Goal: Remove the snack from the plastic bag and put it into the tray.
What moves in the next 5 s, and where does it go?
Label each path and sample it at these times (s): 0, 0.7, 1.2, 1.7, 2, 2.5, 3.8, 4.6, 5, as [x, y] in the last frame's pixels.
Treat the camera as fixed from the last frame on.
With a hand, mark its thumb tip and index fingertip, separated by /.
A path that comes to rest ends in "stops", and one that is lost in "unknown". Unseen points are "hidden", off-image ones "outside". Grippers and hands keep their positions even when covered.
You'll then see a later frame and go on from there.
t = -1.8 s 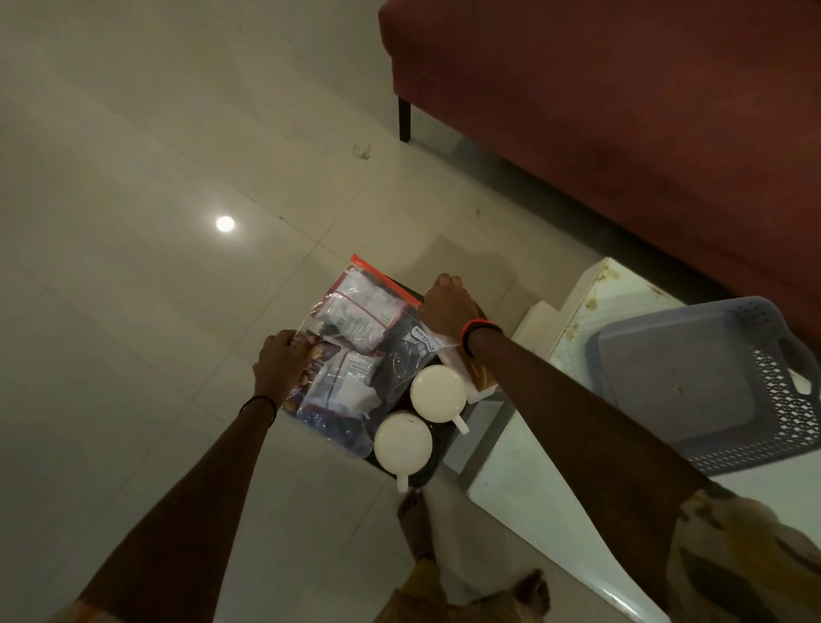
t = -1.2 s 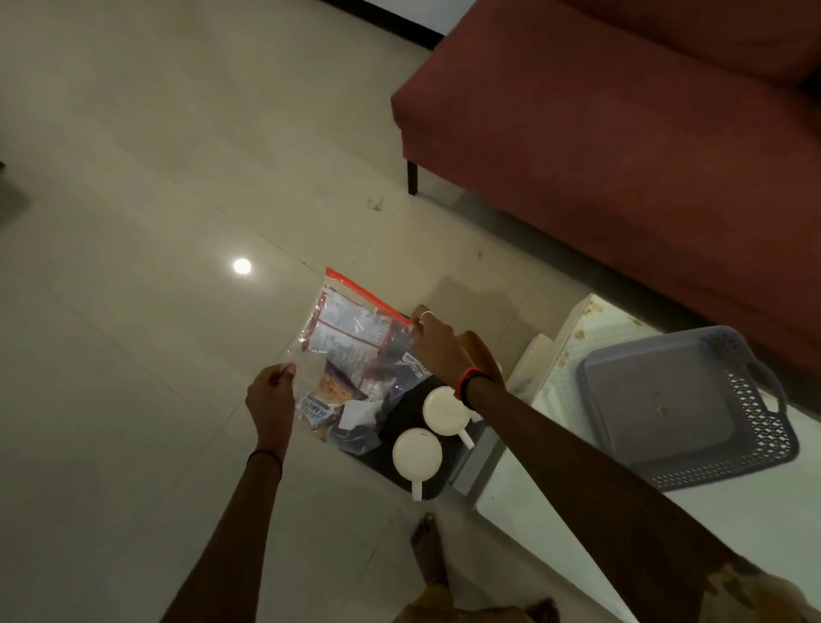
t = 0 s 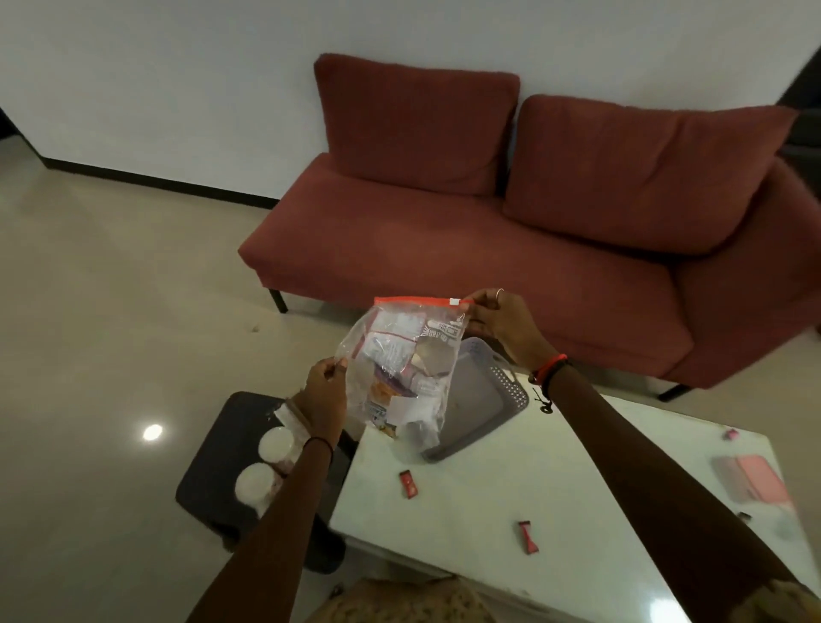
clear zip bag with red seal: [405, 366] [550, 382] [551, 388] [568, 368] [559, 375] [525, 394] [449, 411] [418, 379] [413, 353]
silver snack packet with red trim: [393, 340] hidden hidden hidden hidden hidden [438, 439] [426, 360] [506, 328]
silver and yellow snack packet: hidden hidden hidden hidden hidden hidden hidden [420, 385] [414, 351]
left hand: [349, 365]/[346, 369] [577, 316]/[572, 315] [560, 337]/[548, 340] [510, 396]/[501, 399] [533, 363]/[531, 363] [534, 367]/[526, 369] [429, 375]/[427, 373] [401, 340]/[399, 340] [401, 321]/[399, 323]
right hand: [468, 311]/[467, 306] [584, 327]/[576, 324] [588, 320]/[578, 315] [615, 300]/[610, 294] [600, 305]/[592, 304] [545, 348]/[567, 328] [443, 438]/[435, 429] [454, 346]/[445, 344] [518, 336]/[517, 342]

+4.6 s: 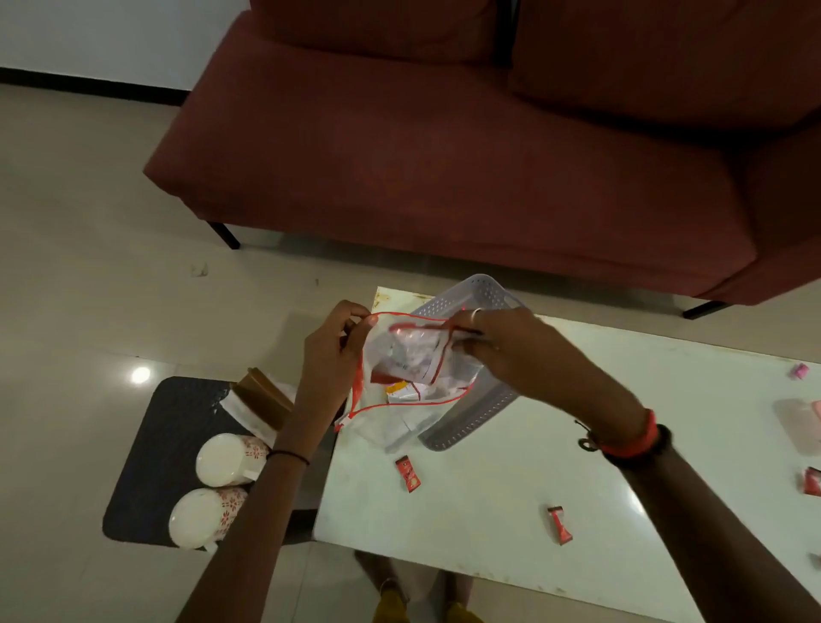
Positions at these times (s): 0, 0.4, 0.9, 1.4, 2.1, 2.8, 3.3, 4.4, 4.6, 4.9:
clear zip bag with red seal: [404, 379] [392, 334] [394, 312] [399, 318] [451, 372] [497, 385] [434, 367] [427, 336] [434, 337] [457, 359]
silver snack packet with red trim: [414, 355] [528, 268] [491, 296] [495, 298] [502, 297] stops
silver and yellow snack packet: [408, 392] [394, 337] [386, 320] [391, 321] [415, 378] [450, 403] [498, 298] [526, 339] stops
salted peanuts packet: hidden hidden [378, 344] [385, 345] hidden hidden hidden [429, 363] [431, 364] [444, 378]
left hand: [370, 317]/[366, 315] [366, 284]/[364, 285] [364, 275]/[360, 272] [370, 284]/[365, 279] [425, 324]/[421, 319] [466, 343]/[459, 331] [406, 306]/[402, 306] [398, 299]/[389, 295] [408, 301]/[400, 298] [441, 321]/[432, 323]
right hand: [462, 329]/[444, 325] [547, 279]/[544, 288] [508, 298]/[504, 296] [525, 295]/[526, 282] [422, 364]/[411, 362] [463, 379]/[453, 372] [546, 287]/[534, 278] [556, 336]/[553, 337] [559, 323]/[564, 320] [498, 303]/[495, 306]

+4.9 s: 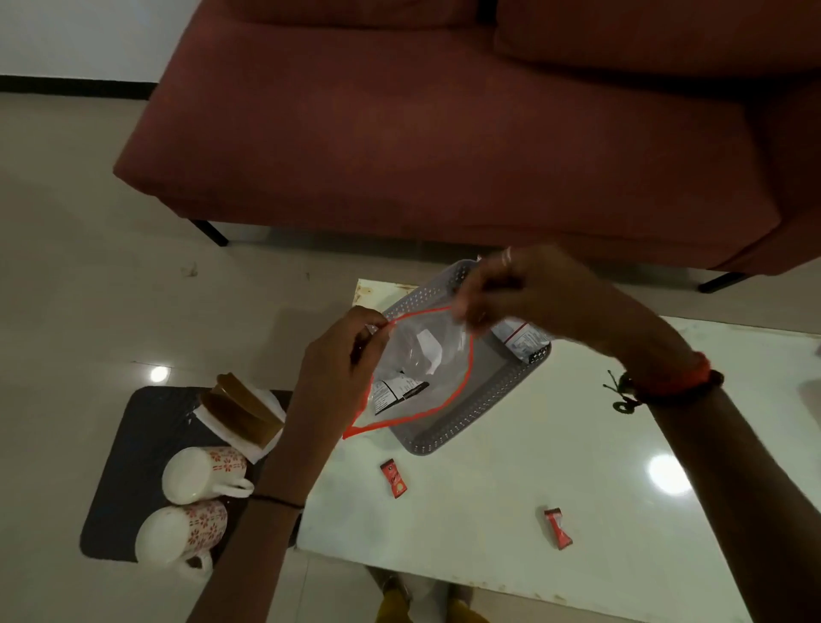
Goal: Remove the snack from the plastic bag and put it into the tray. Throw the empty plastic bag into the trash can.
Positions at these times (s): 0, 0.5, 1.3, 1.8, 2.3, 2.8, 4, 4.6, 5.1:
clear zip bag with red seal: [413, 369] [506, 446] [399, 424] [324, 396] [303, 365] [309, 329] [470, 464] outside outside
salted peanuts packet: [398, 392] [394, 402] [389, 418] [482, 242] [473, 303] stops
left hand: [389, 325]/[384, 327] [445, 378]/[437, 362] [370, 344]/[366, 342] [296, 330]/[294, 329] [294, 319]/[297, 322] [297, 301]/[295, 302] [415, 437]/[424, 440] outside outside
right hand: [451, 302]/[448, 307] [425, 427]/[425, 416] [404, 391]/[389, 363] [518, 242]/[512, 242] [493, 300]/[491, 297] [489, 296]/[487, 285] [461, 459]/[464, 439] outside outside

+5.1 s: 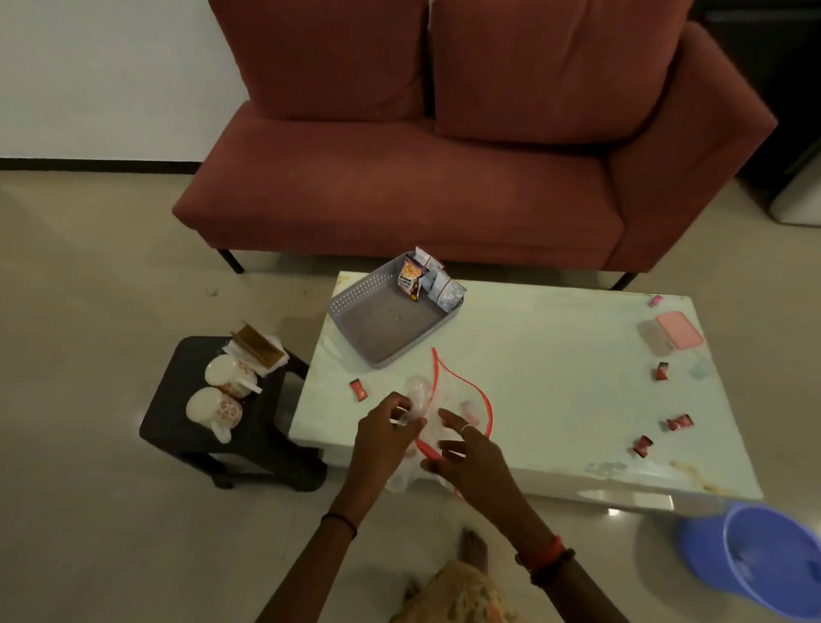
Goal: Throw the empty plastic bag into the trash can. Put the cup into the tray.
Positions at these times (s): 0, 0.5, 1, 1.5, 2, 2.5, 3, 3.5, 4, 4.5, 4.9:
clear zip bag with red seal: [443, 414] [661, 451] outside outside [819, 545] [792, 544] [820, 529] outside hidden hidden hidden
left hand: [430, 416]/[416, 406] [640, 465]/[614, 435] outside [817, 467]/[811, 460] [773, 463]/[771, 459] [756, 449]/[755, 445] [728, 419]/[729, 413] [558, 408]/[561, 398] [333, 413]/[331, 402] [236, 408]/[215, 402] [231, 408]/[189, 402]
right hand: [423, 466]/[445, 410] [609, 478]/[619, 450] outside outside [818, 557]/outside [782, 568]/[778, 567] [793, 544]/[793, 551] [696, 453]/[702, 441] [433, 377]/[437, 356] [291, 371]/[299, 347] [259, 373]/[262, 354]

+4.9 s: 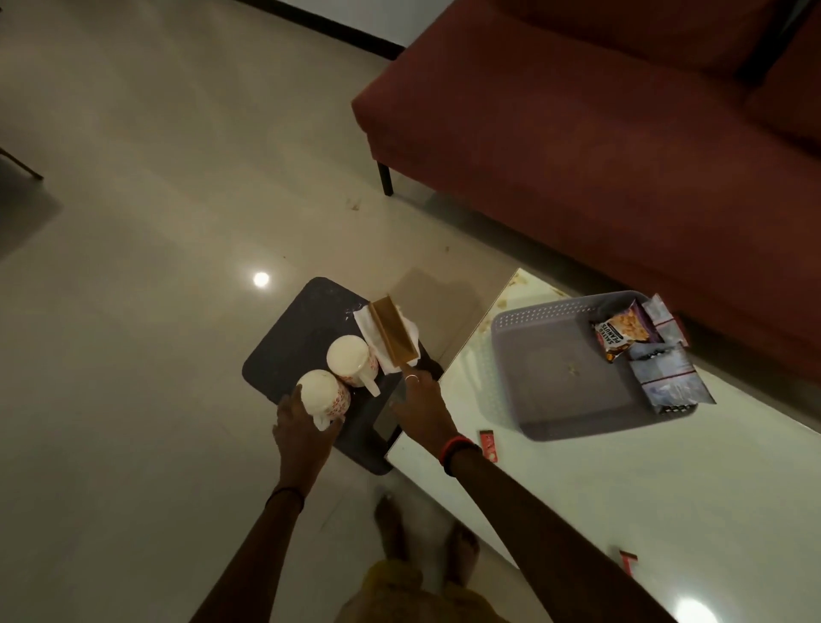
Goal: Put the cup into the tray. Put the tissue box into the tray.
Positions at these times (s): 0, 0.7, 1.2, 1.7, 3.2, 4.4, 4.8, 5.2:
white mug with red flowers: [323, 396] [323, 390] [311, 391] [443, 321] [590, 335] stops
white mug with red flowers: [353, 360] [348, 361] [365, 373] [514, 353] [600, 385] [611, 391] stops
left hand: [343, 426]/[301, 392] [345, 403]/[306, 373] [327, 410]/[292, 369] [464, 347]/[447, 290] [587, 357]/[598, 307] [479, 305]/[494, 281] [366, 324]/[392, 288] [372, 317]/[396, 297]
right hand: [391, 402]/[402, 372] [338, 378]/[342, 333] [346, 385]/[372, 344] [497, 356]/[550, 338] [582, 379]/[627, 382] [562, 352]/[606, 347] [411, 326]/[451, 317] [380, 336]/[404, 322]

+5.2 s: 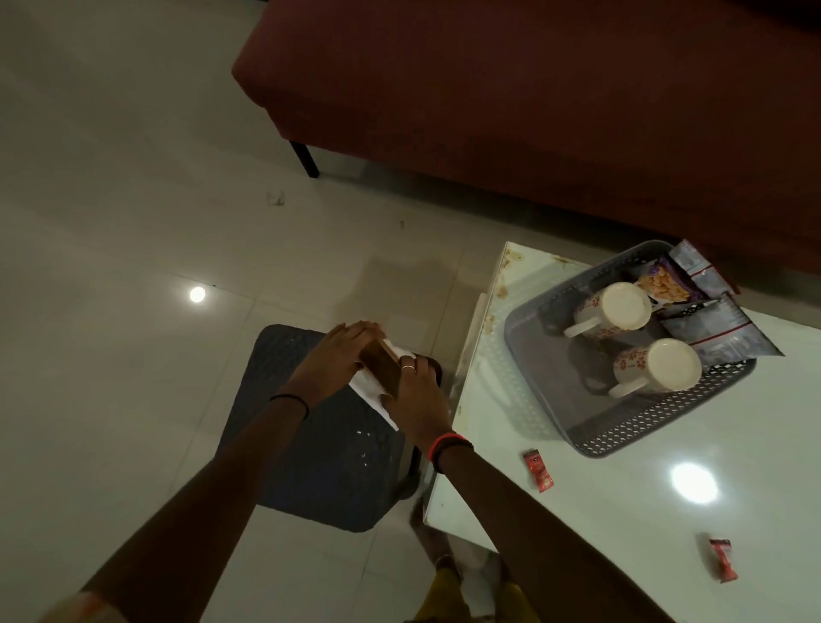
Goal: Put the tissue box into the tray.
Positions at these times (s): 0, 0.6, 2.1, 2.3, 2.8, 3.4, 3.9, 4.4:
wooden tissue holder: [381, 365] [438, 353] [565, 371] [562, 365] [569, 379] stops
white tissues: [372, 392] [372, 392] [372, 392] [372, 392] [382, 377] [398, 379] [476, 386] [561, 408]
left hand: [359, 366]/[382, 330] [417, 341]/[441, 312] [540, 346]/[569, 319] [486, 332]/[493, 305] [364, 385]/[342, 392] [378, 376]/[366, 373] [485, 382]/[473, 333] [556, 386]/[538, 382]
right hand: [378, 390]/[401, 359] [439, 381]/[458, 351] [584, 398]/[608, 387] [557, 375]/[577, 372] [401, 371]/[419, 360] [413, 374]/[426, 353] [479, 412]/[484, 375] [586, 410]/[576, 403]

